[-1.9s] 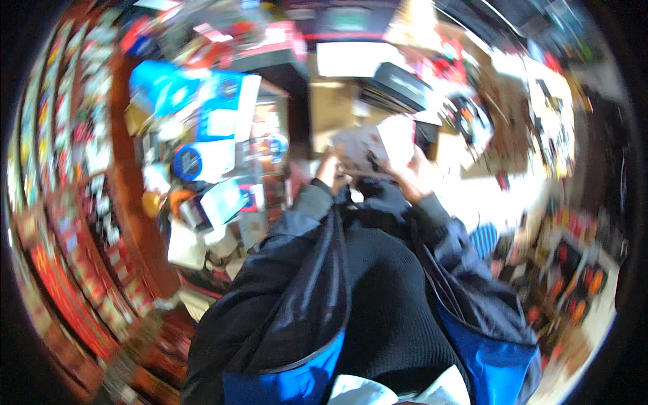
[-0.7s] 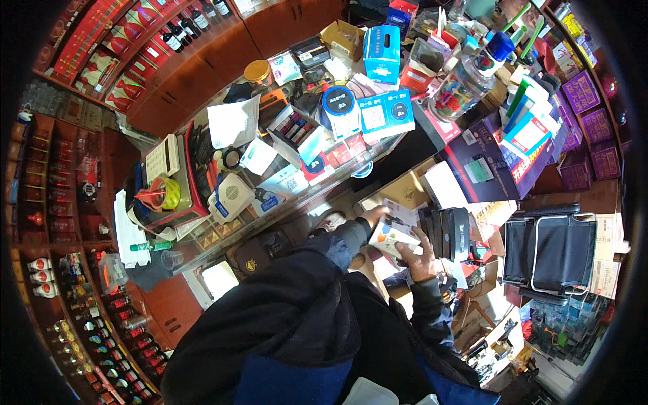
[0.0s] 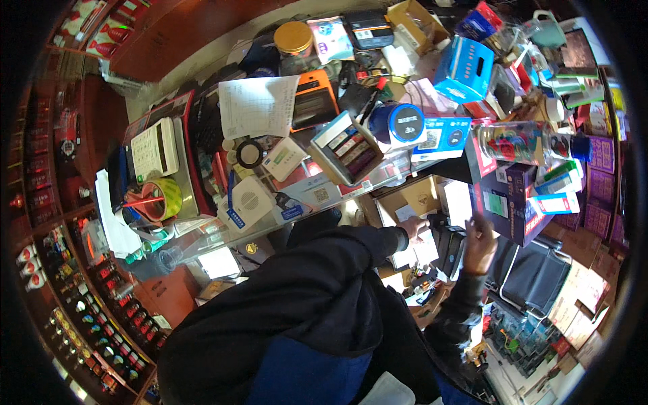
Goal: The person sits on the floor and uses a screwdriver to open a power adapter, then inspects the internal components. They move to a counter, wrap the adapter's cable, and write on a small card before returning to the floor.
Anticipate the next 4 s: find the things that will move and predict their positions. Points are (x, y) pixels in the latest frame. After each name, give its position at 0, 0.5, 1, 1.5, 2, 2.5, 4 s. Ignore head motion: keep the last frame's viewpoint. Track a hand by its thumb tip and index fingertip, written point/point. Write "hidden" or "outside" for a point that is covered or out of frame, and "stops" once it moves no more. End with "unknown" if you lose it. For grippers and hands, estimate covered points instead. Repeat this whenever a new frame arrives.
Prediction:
small white product box: (423, 246) (431, 245) (426, 247) (422, 227) (439, 242) (439, 242) (426, 235)
red and black marker pen: (372, 101) (391, 91) (451, 84) (473, 326) (410, 285) (421, 295) (425, 264)
red marker cap: (382, 83) (396, 83) (484, 97) (455, 324) (400, 278) (415, 288) hidden
left hand: (422, 246)/(427, 222) (427, 248)/(434, 227) (421, 243)/(428, 222) (409, 221)/(418, 201) (403, 291)/(399, 280) (425, 302)/(413, 294) (411, 225)/(423, 213)
right hand: (466, 224)/(472, 216) (402, 85)/(390, 79) (483, 107)/(484, 98) (470, 325)/(470, 315) (423, 291)/(415, 288) (435, 298)/(426, 295) (434, 260)/(434, 260)

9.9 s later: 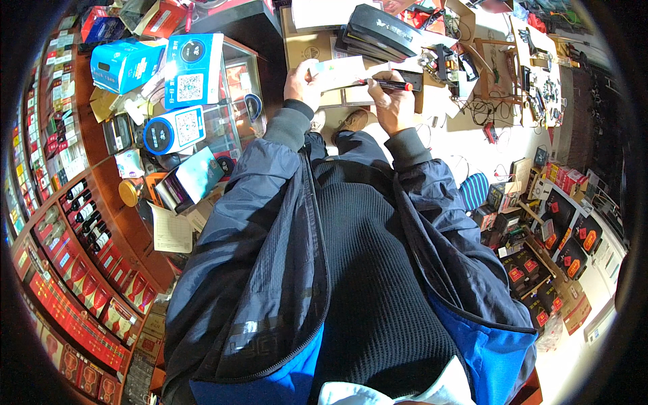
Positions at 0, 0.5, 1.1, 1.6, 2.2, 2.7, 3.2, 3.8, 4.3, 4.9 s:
red and black marker pen: (385, 84) (390, 84) (393, 100) (386, 107) (379, 93) (366, 87) (365, 85) (368, 84) stops
right hand: (370, 83)/(374, 81) (373, 81)/(376, 78) (377, 96)/(379, 94) (369, 104)/(370, 103) (362, 91)/(364, 89) (351, 86)/(352, 82) (348, 87)/(350, 82) (352, 84)/(354, 81) (351, 85)/(354, 81) (358, 82)/(360, 80)

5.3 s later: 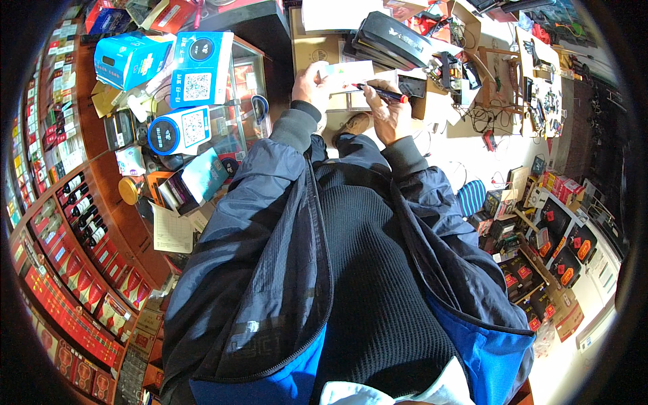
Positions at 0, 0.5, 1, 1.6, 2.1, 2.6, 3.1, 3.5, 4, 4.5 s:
red and black marker pen: (381, 92) (383, 90) (384, 92) (384, 92) (389, 94) (383, 93) (383, 95) (396, 99) (416, 113) (412, 116)
left hand: (328, 76)/(327, 64) (329, 79)/(326, 67) (329, 78)/(324, 66) (331, 78)/(326, 65) (328, 78)/(324, 66) (328, 79)/(324, 66) (328, 79)/(324, 66) (328, 79)/(326, 66) (302, 76)/(299, 66) (335, 98)/(345, 111)
right hand: (365, 90)/(367, 86) (369, 87)/(372, 83) (369, 90)/(371, 87) (370, 90)/(371, 88) (375, 90)/(375, 89) (368, 90)/(369, 87) (368, 91)/(369, 89) (382, 95)/(381, 93) (407, 107)/(406, 104) (414, 114)/(409, 110)

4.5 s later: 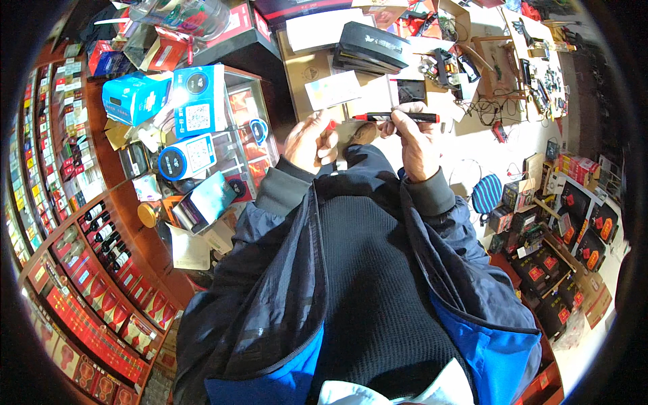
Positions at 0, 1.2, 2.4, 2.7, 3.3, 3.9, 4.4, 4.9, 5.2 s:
red and black marker pen: (397, 117) (380, 97) (376, 96) (377, 97) (384, 96) (379, 115) (368, 126) (385, 125) (381, 127)
left hand: (322, 112)/(334, 123) (317, 112)/(317, 105) (324, 124)/(311, 96) (324, 125)/(311, 95) (324, 124)/(312, 101) (321, 109)/(332, 116) (321, 111)/(329, 122) (312, 104)/(329, 117) (314, 103)/(333, 115)
right hand: (398, 115)/(393, 112) (368, 96)/(370, 92) (364, 95)/(365, 94) (365, 94)/(366, 95) (373, 95)/(374, 94) (378, 112)/(372, 111) (361, 130)/(355, 120) (377, 128)/(374, 118) (372, 129)/(369, 117)

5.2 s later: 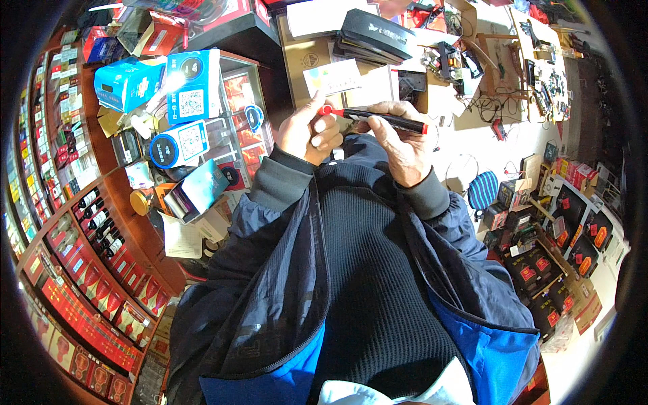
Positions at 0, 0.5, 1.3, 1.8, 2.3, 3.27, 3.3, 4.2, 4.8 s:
small white product box: (332, 78) (332, 78) (332, 78) (339, 82) (358, 107) (276, 196) (277, 202) (326, 299) (314, 320)
red and black marker pen: (382, 119) (372, 123) (317, 115) (201, 199) hidden hidden hidden hidden (158, 159)
red marker cap: (326, 109) (336, 116) (269, 120) hidden hidden hidden hidden hidden hidden
left hand: (312, 91)/(331, 104) (328, 97)/(343, 111) (277, 111)/(282, 119) (179, 214)/(180, 201) (134, 163)/(130, 158) (304, 190)/(265, 187) (305, 193)/(268, 193) (328, 277)/(337, 291) (299, 298)/(295, 300)
right hand: (372, 121)/(369, 108) (362, 127)/(360, 115) (367, 103)/(364, 60) (370, 89)/(358, 57) (384, 115)/(381, 83) (309, 164)/(257, 149) (309, 165)/(256, 154) (350, 152)/(317, 145) (328, 166)/(303, 162)

